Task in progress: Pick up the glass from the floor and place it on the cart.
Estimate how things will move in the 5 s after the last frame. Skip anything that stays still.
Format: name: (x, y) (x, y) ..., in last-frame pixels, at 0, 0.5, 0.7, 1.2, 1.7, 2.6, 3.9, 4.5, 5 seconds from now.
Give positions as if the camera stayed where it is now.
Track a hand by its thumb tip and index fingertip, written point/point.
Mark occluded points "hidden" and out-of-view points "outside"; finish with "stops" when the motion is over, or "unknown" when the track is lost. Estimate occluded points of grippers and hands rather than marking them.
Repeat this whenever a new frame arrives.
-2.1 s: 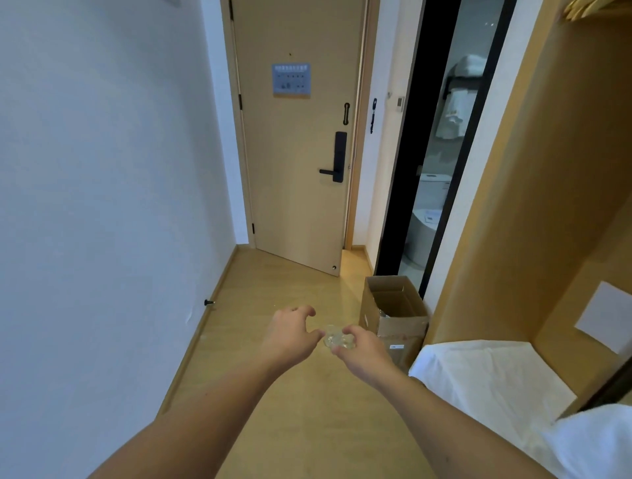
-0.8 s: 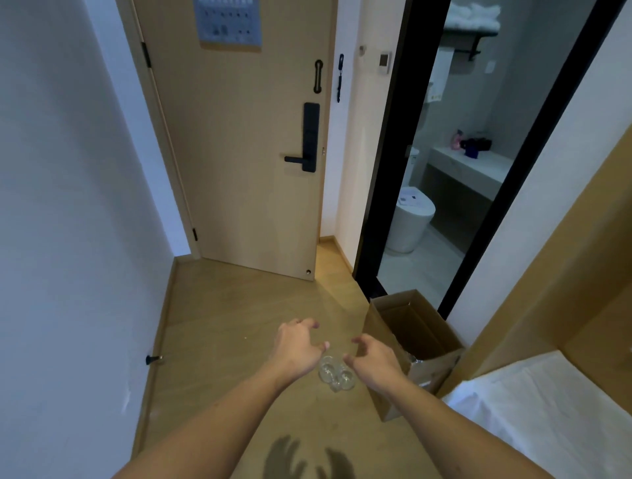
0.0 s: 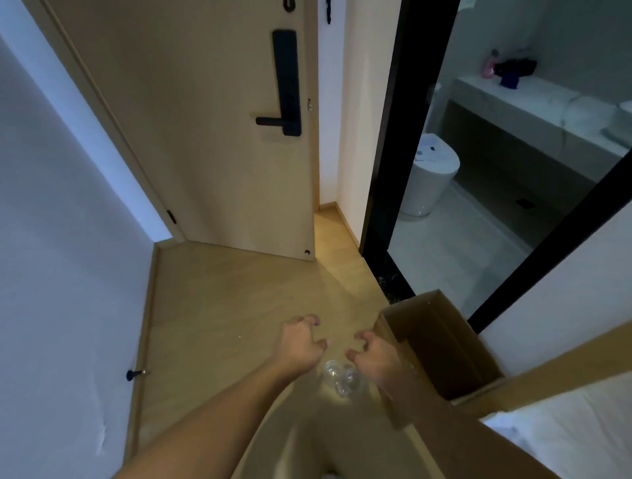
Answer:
clear dimpled glass mug: (333, 372) (333, 372) (333, 372) (333, 372) (333, 372) (333, 370) (345, 259) (434, 219) (604, 334)
clear dimpled glass mug: (351, 376) (351, 376) (351, 376) (351, 376) (351, 376) (357, 382) (396, 283) (491, 266) outside
left hand: (330, 338)/(318, 322) (329, 353)/(320, 341) (325, 361)/(317, 352) (328, 388)/(322, 384) (339, 391)/(334, 391) (338, 384)/(341, 387) (342, 269)/(347, 273) (412, 229)/(417, 235) (573, 340)/(563, 358)
right hand: (346, 349)/(353, 338) (349, 370)/(357, 366) (344, 375)/(355, 374) (341, 392)/(347, 396) (340, 400)/(346, 403) (348, 397)/(344, 396) (398, 286)/(393, 301) (480, 279)/(465, 288) outside

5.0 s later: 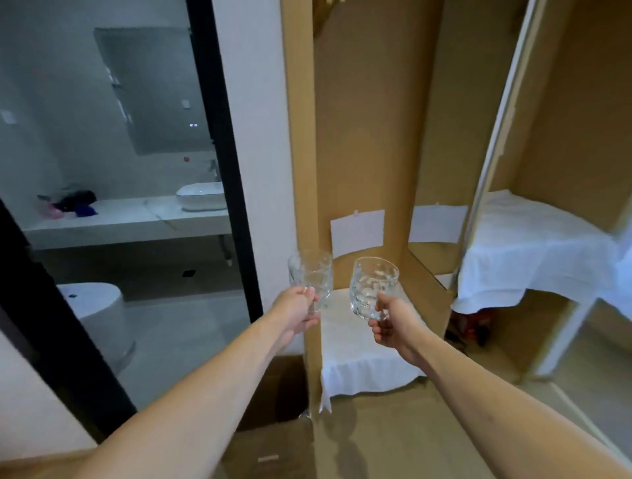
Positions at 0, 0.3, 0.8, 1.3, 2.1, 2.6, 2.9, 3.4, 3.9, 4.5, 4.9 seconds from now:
clear dimpled glass mug: (311, 278) (419, 264) (606, 264) outside outside outside outside outside outside outside outside
clear dimpled glass mug: (373, 287) (482, 284) outside outside outside outside outside outside outside outside outside
left hand: (311, 289)/(318, 298) (414, 274)/(421, 284) (592, 275)/(589, 283) outside outside outside outside outside outside outside outside
right hand: (380, 298)/(380, 311) (483, 294)/(483, 307) outside outside outside outside outside outside outside outside outside

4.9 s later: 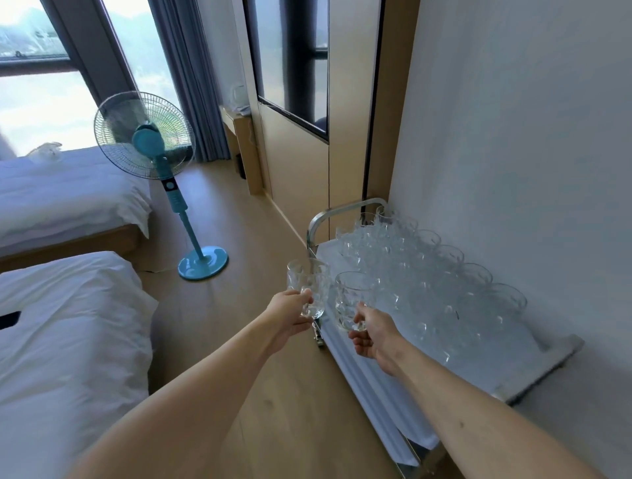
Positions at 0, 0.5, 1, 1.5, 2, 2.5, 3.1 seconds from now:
clear dimpled glass mug: (308, 286) (308, 251) (291, 238) (302, 238) (320, 241) (326, 243) (326, 238)
clear dimpled glass mug: (354, 300) (343, 267) (321, 259) (328, 263) (337, 257) stops
left hand: (310, 292)/(313, 300) (307, 254)/(310, 261) (290, 240)/(292, 247) (302, 243)/(301, 248) (315, 250)/(314, 257) (323, 257)/(316, 257) (329, 249)/(326, 245)
right hand: (360, 304)/(355, 321) (345, 269)/(342, 282) (324, 263)/(317, 273) (328, 266)/(322, 277) (335, 267)/(331, 273) (339, 271)/(331, 274) (328, 262)/(352, 265)

